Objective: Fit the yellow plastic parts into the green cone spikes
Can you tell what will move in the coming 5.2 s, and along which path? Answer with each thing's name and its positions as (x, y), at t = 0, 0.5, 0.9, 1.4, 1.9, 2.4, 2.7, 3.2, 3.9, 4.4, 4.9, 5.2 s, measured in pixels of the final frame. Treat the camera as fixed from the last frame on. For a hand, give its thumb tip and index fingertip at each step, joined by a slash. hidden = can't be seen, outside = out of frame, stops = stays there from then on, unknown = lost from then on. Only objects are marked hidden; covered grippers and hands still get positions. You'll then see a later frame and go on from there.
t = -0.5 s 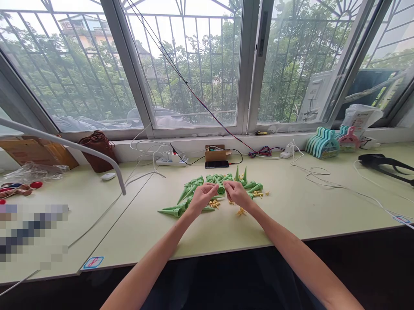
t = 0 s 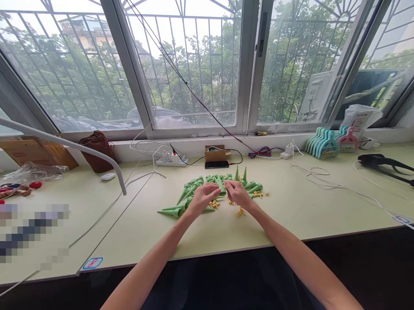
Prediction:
green plastic cone spike: (221, 185) (220, 184) (221, 186) (220, 187) (220, 188) (222, 191) (224, 194) (225, 198) (219, 190) stops

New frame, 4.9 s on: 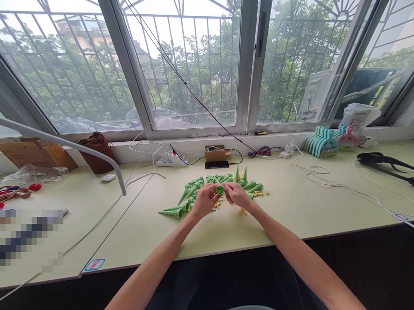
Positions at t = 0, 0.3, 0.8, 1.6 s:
left hand: (223, 193)/(223, 191) (223, 194)/(223, 192) (217, 181)/(217, 191) (221, 184)/(222, 194)

